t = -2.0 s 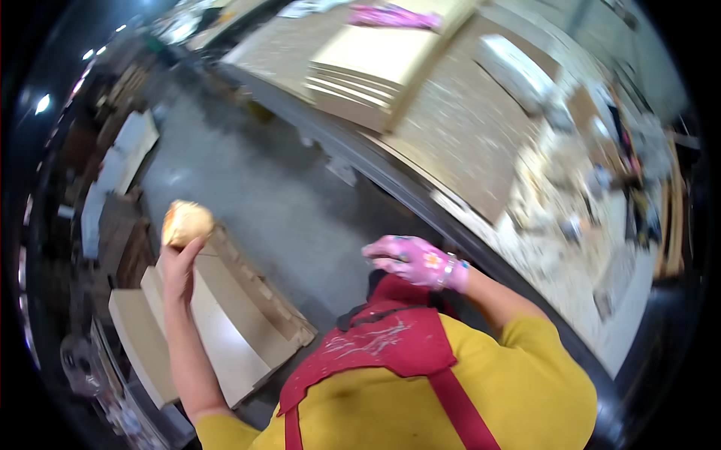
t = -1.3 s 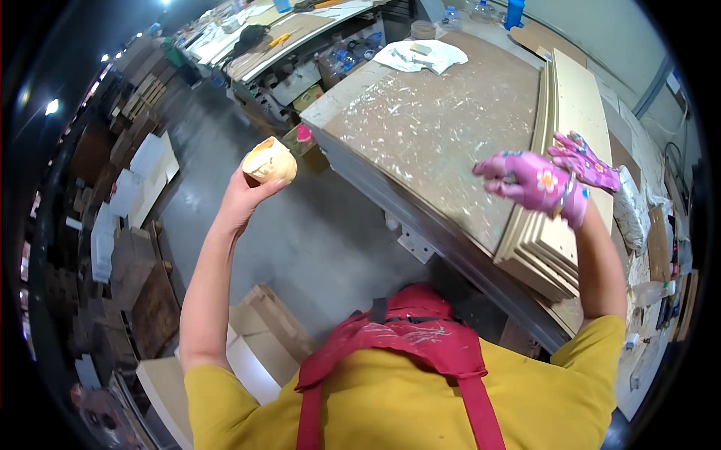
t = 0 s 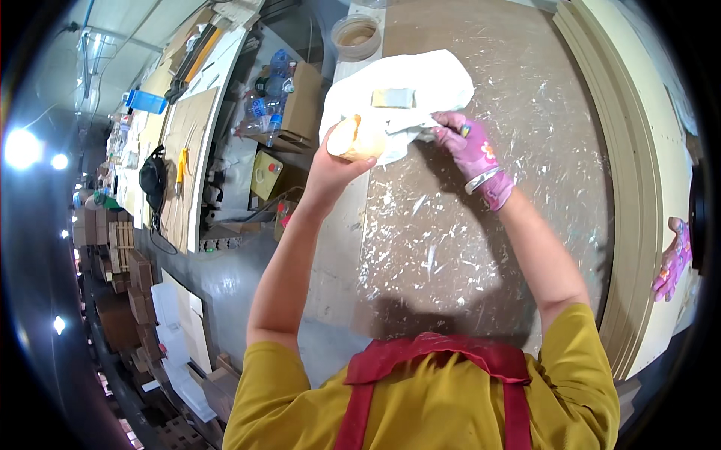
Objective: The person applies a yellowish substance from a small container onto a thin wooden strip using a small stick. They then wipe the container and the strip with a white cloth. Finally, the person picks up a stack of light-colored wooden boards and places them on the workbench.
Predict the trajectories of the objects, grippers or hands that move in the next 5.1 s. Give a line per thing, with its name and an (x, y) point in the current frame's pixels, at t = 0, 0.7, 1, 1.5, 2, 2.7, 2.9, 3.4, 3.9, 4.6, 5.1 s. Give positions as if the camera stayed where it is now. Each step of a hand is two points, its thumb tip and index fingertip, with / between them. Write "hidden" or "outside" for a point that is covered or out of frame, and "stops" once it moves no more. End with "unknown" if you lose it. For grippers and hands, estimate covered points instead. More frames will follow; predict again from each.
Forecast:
plastic cup of yellowish paste: (357, 138) (385, 139) (371, 140) (363, 136) (377, 134) (381, 135) (377, 133) (367, 134) (332, 167) (336, 228) (335, 228)
white cloth: (400, 99) (392, 100) (391, 102) (390, 108) (379, 109) (381, 108) (381, 108) (385, 110) (387, 123) stops
left hand: (374, 159)/(356, 123) (400, 160)/(384, 124) (388, 161)/(369, 129) (379, 156)/(361, 126) (395, 156)/(380, 125) (398, 152)/(379, 126) (394, 151)/(374, 124) (383, 152)/(364, 124) (347, 186)/(329, 153) (359, 240)/(333, 213) (362, 246)/(311, 206)
right hand: (433, 127)/(432, 125) (431, 129)/(422, 124) (436, 119)/(425, 116) (439, 125)/(440, 112) (410, 133)/(404, 124) (414, 138)/(406, 120) (425, 136)/(417, 120) (430, 136)/(415, 114) (456, 140)/(464, 104) (477, 187)/(476, 157) (477, 189)/(474, 161)

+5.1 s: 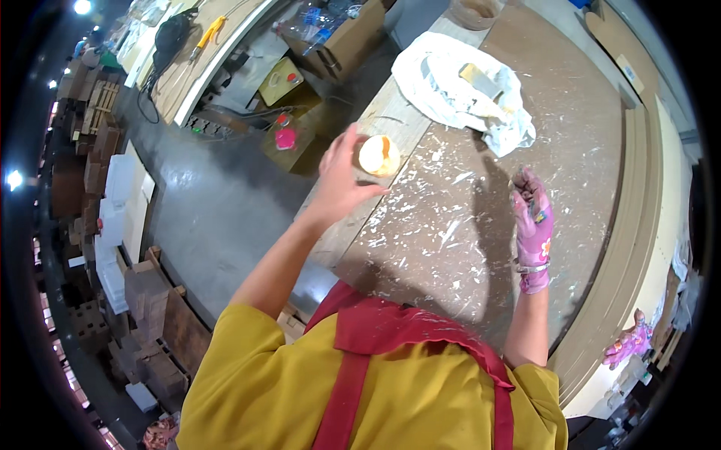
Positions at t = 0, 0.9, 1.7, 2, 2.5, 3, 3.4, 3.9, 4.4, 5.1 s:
left hand: (385, 189)/(354, 124) (423, 74)/(388, 40) (402, 62)/(400, 56) (393, 8)/(414, 37) (411, 6)/(444, 32) (411, 3)/(427, 17) (415, 1)/(455, 36) (416, 3)/(455, 46) (427, 7)/(457, 41) (417, 31)/(429, 23)
right hand: (519, 194)/(526, 170) (489, 75)/(482, 65) (500, 62)/(501, 56) (482, 59)/(477, 40) (444, 38)/(445, 34) (443, 39)/(442, 37) (436, 47)/(431, 40) (445, 47)/(446, 45) (439, 46)/(439, 41) (465, 50)/(464, 46)

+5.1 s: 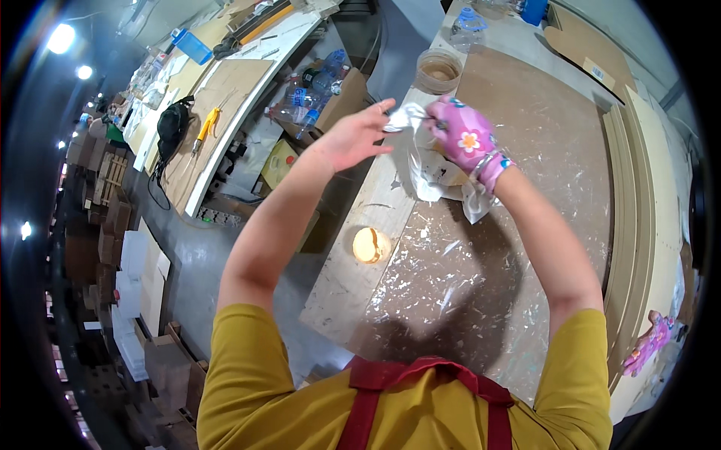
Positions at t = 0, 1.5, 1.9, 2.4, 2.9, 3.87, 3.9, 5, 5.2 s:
white cloth: (437, 166) (445, 167) (477, 190) stops
pink floral glove: (649, 343) (649, 343) (649, 343) (649, 343) (649, 343) (621, 377) (611, 381) (511, 446) (539, 439)
left hand: (384, 119)/(396, 104) (401, 141)/(398, 110) (349, 107)/(361, 120) (423, 97)/(489, 133) (562, 255)/(563, 229) (600, 418)/(603, 406) (593, 425)/(597, 413) outside outside
right hand: (430, 126)/(430, 120) (409, 145)/(400, 132) (531, 132)/(506, 122) (598, 307)/(563, 268) (585, 440)/(598, 413) (603, 428)/(611, 425) (584, 437)/(594, 433) outside outside

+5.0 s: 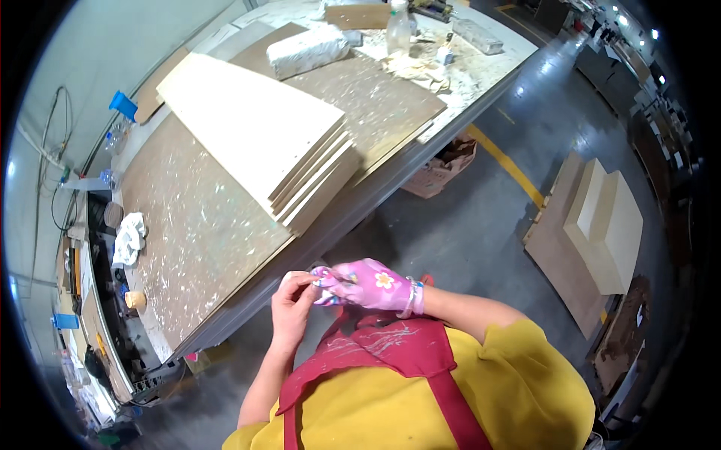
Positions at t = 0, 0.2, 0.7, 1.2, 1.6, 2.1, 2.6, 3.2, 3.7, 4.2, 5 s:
pink floral glove: (328, 286) (373, 243) (452, 244) (431, 195) (432, 162) (452, 150) (446, 157) (425, 132) (443, 128) (421, 152) (418, 140)
left hand: (315, 288)/(318, 283) (390, 259)/(389, 252) (453, 224)/(459, 210) (418, 208)/(417, 209) (430, 170)/(434, 158) (443, 127)/(459, 126) (453, 149)/(457, 159) (437, 113)/(438, 102) (466, 130)/(469, 123) (445, 167)/(445, 164) (406, 114)/(415, 108)
right hand: (329, 287)/(328, 284) (404, 256)/(398, 257) (452, 222)/(446, 225) (429, 209)/(428, 203) (441, 185)/(445, 195) (451, 188)/(458, 194) (437, 190)/(445, 196) (440, 196)/(445, 196) (448, 184)/(457, 182) (446, 160)/(449, 150) (449, 160)/(447, 156)

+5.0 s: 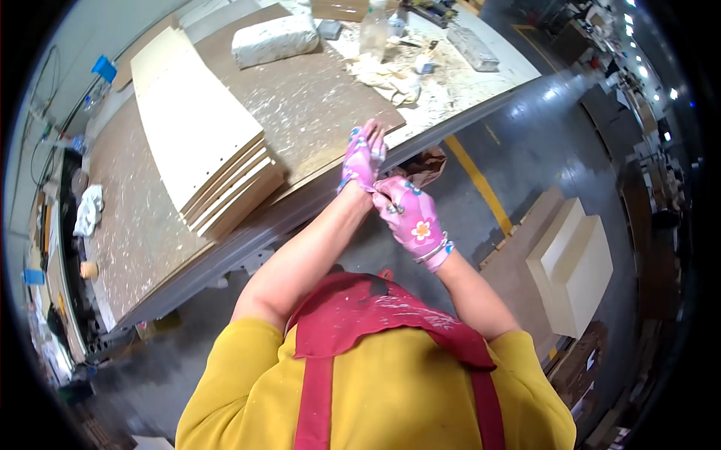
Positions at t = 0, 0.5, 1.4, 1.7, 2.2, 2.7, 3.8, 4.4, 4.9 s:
pink floral glove: (364, 157) (365, 135) (348, 179) (349, 190) (366, 174) (371, 96) hidden hidden hidden
small white bottle: (425, 64) (425, 64) (425, 64) (425, 64) (425, 64) (425, 64) (421, 67) (407, 71) (361, 105)
small stick: (433, 47) (433, 47) (433, 47) (433, 47) (433, 47) (433, 47) (430, 51) (420, 43) (365, 84)
left hand: (356, 126)/(371, 120) (357, 109)/(367, 95) (378, 188)/(378, 179) (374, 200)/(376, 195) (399, 181)/(396, 179) (351, 51)/(385, 47) (429, 72)/(405, 49) (411, 75)/(405, 55) (372, 106)/(358, 91)
right hand: (379, 195)/(379, 189) (379, 178)/(386, 171) (353, 201)/(350, 187) (352, 182)/(351, 182) (366, 176)/(366, 170) (366, 153)/(381, 147) (430, 50)/(432, 45) (427, 46)/(425, 46) (370, 85)/(369, 86)

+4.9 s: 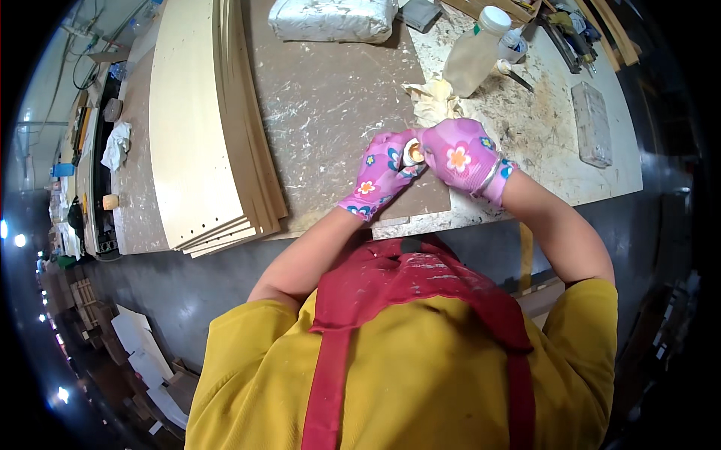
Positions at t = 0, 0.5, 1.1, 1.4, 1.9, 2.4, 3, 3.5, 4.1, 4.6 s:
right hand: (425, 151)/(426, 147) (427, 147)/(433, 147) (429, 152)/(431, 146) (432, 150)/(431, 142) (435, 144)/(435, 138) (436, 151)/(437, 145) (439, 144)/(433, 138) (431, 146)/(434, 143) stops

